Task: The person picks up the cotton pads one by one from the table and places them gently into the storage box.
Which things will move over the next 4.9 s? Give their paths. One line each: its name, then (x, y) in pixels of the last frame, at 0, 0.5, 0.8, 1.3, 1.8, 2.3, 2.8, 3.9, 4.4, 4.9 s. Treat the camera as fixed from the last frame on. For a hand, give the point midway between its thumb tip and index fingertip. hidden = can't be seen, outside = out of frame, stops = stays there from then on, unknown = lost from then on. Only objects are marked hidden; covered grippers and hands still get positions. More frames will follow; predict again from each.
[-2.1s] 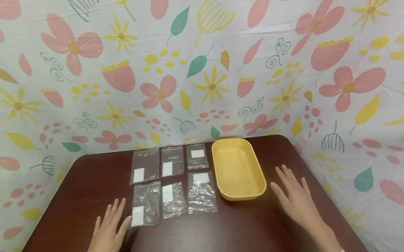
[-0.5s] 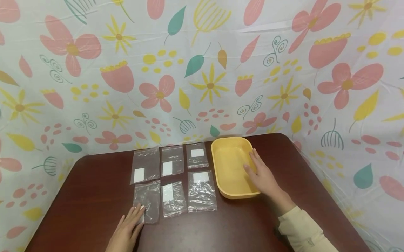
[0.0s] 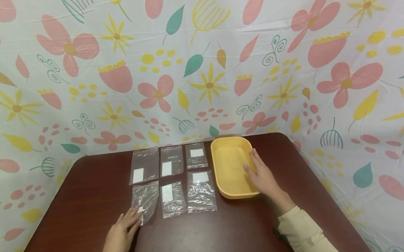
clear plastic bag with white cotton pad: (145, 202) (142, 203) (139, 202) (133, 190) (133, 183) (151, 177) (188, 166) (233, 163) (234, 167) (236, 168)
left hand: (149, 217) (145, 219) (141, 216) (130, 203) (130, 197) (151, 188) (188, 175) (234, 167) (240, 175) (240, 178)

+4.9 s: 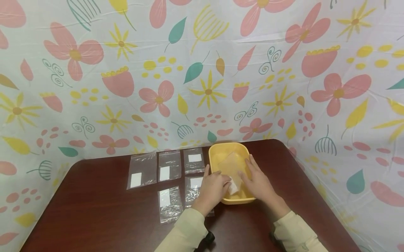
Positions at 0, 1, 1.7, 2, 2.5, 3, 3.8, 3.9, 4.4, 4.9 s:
left hand: (238, 182) (172, 159) (140, 167) (140, 170) (143, 173) (144, 175) (144, 175) (143, 175) (141, 172) (140, 169)

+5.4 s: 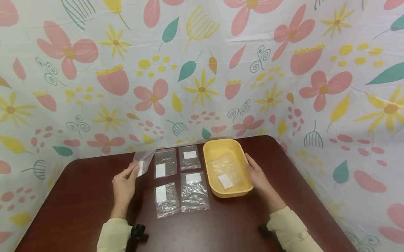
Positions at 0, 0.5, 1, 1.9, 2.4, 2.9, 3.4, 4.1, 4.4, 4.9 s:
clear plastic bag with white cotton pad: (144, 160) (153, 158) (182, 152) (223, 157) (227, 164) (226, 168) stops
left hand: (144, 164) (154, 160) (181, 157) (220, 161) (224, 164) (223, 163) (196, 166) (161, 185) (164, 186) (168, 192)

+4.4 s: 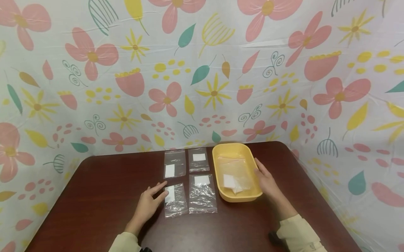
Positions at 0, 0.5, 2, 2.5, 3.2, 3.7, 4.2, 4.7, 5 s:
clear plastic bag with white cotton pad: (175, 200) (175, 200) (173, 197) (172, 196) (170, 191) (159, 172) (158, 170) (182, 166) (199, 166)
left hand: (173, 187) (176, 193) (176, 194) (175, 193) (172, 186) (160, 168) (159, 166) (184, 162) (202, 162)

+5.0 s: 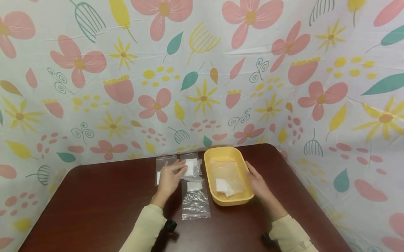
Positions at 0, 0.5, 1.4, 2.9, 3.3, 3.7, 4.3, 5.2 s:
clear plastic bag with white cotton pad: (191, 170) (221, 173) (224, 176) stops
left hand: (194, 167) (218, 168) (225, 171) (177, 170) (171, 172) stops

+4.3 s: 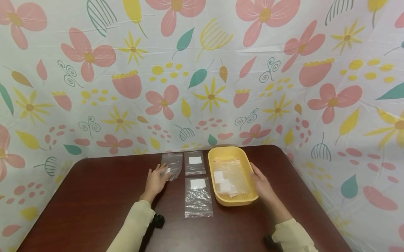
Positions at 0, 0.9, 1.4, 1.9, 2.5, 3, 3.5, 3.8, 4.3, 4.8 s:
clear plastic bag with white cotton pad: (172, 166) (173, 165) (170, 161) (163, 157) (170, 155) (196, 155) (218, 156) (221, 157) (225, 163) (226, 170)
left hand: (176, 169) (176, 169) (172, 164) (167, 157) (173, 157) (199, 157) (219, 157) (222, 157) stops

